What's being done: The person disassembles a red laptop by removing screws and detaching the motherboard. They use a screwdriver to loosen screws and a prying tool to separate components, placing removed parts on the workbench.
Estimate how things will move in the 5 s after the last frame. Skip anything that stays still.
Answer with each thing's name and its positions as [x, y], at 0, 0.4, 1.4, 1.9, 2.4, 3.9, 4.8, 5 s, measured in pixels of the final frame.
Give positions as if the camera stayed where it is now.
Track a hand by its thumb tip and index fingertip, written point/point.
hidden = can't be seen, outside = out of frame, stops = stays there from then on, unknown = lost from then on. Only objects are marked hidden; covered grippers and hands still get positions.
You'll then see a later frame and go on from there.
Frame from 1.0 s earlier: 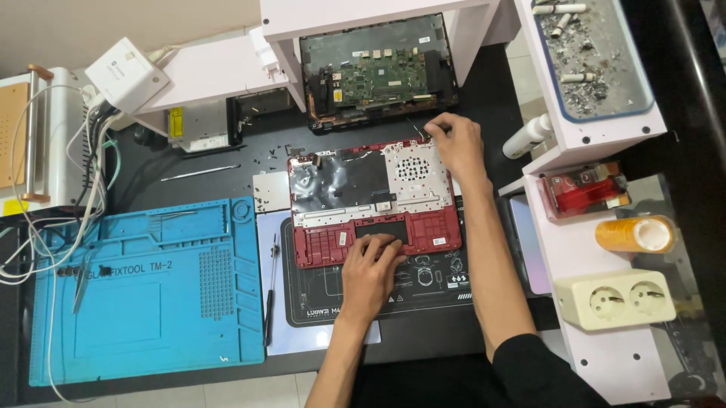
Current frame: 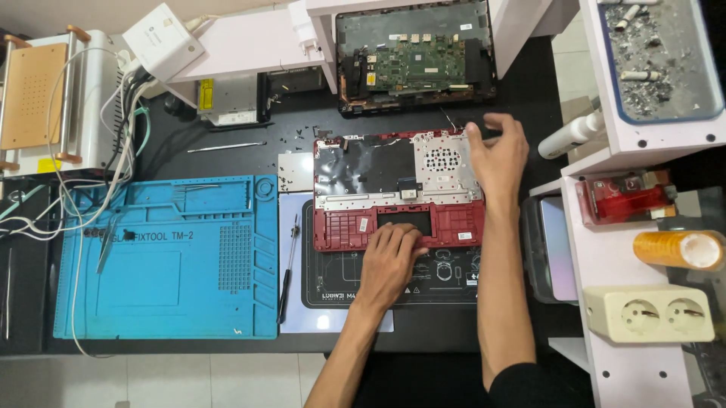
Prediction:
red laptop keyboard top case: [397, 190] [400, 187] [406, 181] [413, 194] [407, 201] [403, 222] [409, 214] [405, 210]
left hand: [426, 248]/[417, 233] [426, 245]/[418, 229] [324, 218]/[303, 194] [327, 241]/[307, 220] [315, 254]/[306, 238] [304, 202]/[295, 188] [309, 247]/[316, 230] [306, 248]/[311, 230]
right hand: [468, 127]/[486, 120] [475, 171]/[482, 157] [510, 171]/[486, 154] [512, 185]/[495, 160] [502, 194]/[488, 168] [479, 203]/[475, 173] [494, 225]/[492, 170] [484, 218]/[488, 172]

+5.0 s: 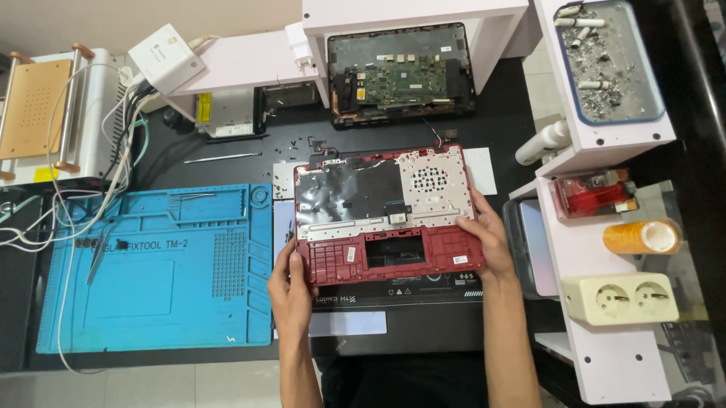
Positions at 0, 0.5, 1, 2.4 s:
red laptop keyboard top case: [389, 215] [308, 230] [200, 278] [190, 278]
left hand: [296, 254]/[300, 239] [248, 307]/[246, 298] [210, 367]/[206, 367] [209, 348]/[209, 360]
right hand: [460, 220]/[461, 181] [380, 199]/[381, 177] [224, 210]/[216, 195] [214, 204]/[204, 194]

